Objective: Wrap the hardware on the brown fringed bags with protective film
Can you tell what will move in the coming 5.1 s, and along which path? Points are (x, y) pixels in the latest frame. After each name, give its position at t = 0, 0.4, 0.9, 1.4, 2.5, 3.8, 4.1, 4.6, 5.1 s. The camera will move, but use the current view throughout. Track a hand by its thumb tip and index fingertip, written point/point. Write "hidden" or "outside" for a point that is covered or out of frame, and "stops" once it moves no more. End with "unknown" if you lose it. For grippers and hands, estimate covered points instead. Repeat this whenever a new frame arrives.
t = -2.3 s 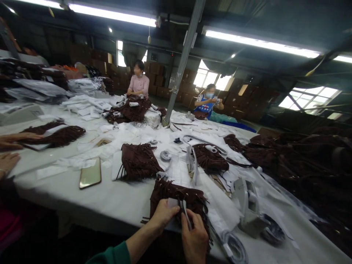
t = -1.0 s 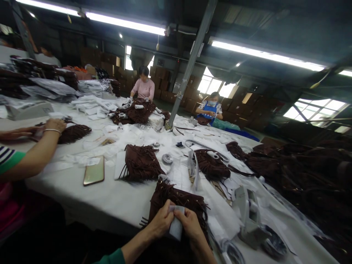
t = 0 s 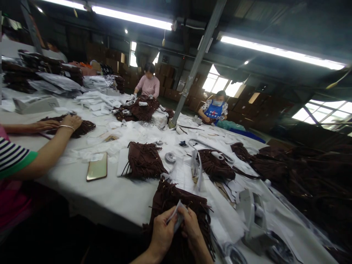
white protective wrapping sheet: (177, 216) (177, 220) (176, 223) (176, 217) (175, 222) (176, 221) (176, 220) (177, 219) (173, 219)
left hand: (178, 213)/(182, 207) (174, 229)/(182, 216) (179, 226)/(181, 211) (177, 218)/(174, 222) (180, 219)/(176, 227) (179, 219)/(176, 227) (178, 218)/(175, 225) (178, 220)/(175, 228) (175, 218)/(173, 223)
right hand: (178, 205)/(178, 211) (177, 210)/(178, 217) (180, 206)/(177, 213) (182, 208)/(176, 213) (269, 227)/(268, 235) (238, 242)/(234, 248) (186, 226)/(185, 235) (177, 215)/(186, 232) (177, 215)/(183, 235)

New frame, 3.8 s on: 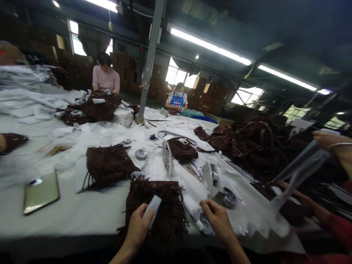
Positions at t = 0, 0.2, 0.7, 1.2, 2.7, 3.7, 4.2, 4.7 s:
brown fringed bag: (154, 209) (154, 209) (154, 209) (154, 209) (164, 208) (143, 180) (83, 96) (72, 113)
white protective wrapping sheet: (152, 210) (152, 209) (153, 207) (149, 209) (153, 207) (109, 130) (80, 80) (61, 103)
coiled film-wrapped strap: (203, 222) (203, 222) (203, 222) (203, 222) (208, 216) (147, 129) (104, 69) (107, 108)
left hand: (154, 207)/(152, 215) (153, 206)/(151, 214) (153, 208)/(152, 216) (149, 207)/(149, 212) (155, 186)/(152, 175) (167, 187)/(165, 179) (98, 72)/(88, 60) (143, 159)/(143, 161)
right hand: (201, 204)/(199, 210) (159, 211)/(159, 218) (152, 204)/(162, 215) (152, 204)/(160, 219) (212, 212)/(211, 209) unknown

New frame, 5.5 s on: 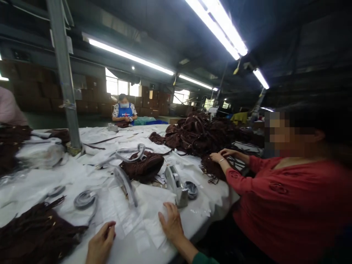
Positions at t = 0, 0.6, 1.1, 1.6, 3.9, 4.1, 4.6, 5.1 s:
brown fringed bag: (39, 235) (39, 235) (39, 235) (39, 235) (39, 235) (39, 235) (39, 235) outside
right hand: (162, 213)/(163, 205) (161, 215)/(163, 205) (143, 214)/(144, 199) (151, 201)/(147, 191) (151, 162)/(157, 156) (126, 185)/(124, 181) (118, 193)/(118, 194) (115, 188)/(119, 177)

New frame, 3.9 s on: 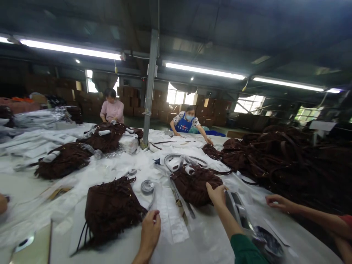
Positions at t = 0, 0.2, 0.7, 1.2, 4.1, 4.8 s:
brown fringed bag: (113, 209) (113, 209) (113, 209) (107, 199) (106, 203) (100, 199)
left hand: (158, 213)/(160, 209) (161, 208)/(155, 196) (146, 209)/(153, 202) (141, 212)/(142, 195) (122, 200)/(122, 201) (113, 197)/(112, 199)
right hand: (208, 180)/(215, 176) (179, 194)/(177, 189) (169, 197)/(169, 198) (169, 192)/(172, 183) (202, 172)/(202, 170) (139, 178)/(139, 181)

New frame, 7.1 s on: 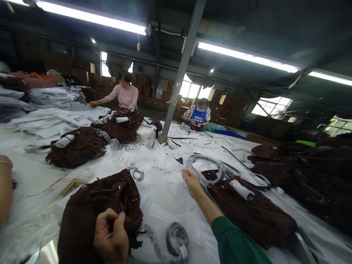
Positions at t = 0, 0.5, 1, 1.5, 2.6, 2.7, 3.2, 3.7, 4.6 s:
brown fringed bag: (100, 216) (112, 219) (115, 237) stops
translucent film strip: (180, 175) (199, 175) (203, 261) (185, 262) (178, 258) outside outside outside (238, 242)
left hand: (122, 211)/(116, 218) (141, 212)/(140, 210) (204, 232)/(199, 223) (151, 199)/(148, 187) (169, 206)/(167, 207) (177, 212)/(174, 213) outside (236, 257)/(228, 257) (226, 210)/(229, 210)
right hand: (183, 171)/(181, 169) (200, 185)/(197, 173) outside outside outside outside outside outside outside

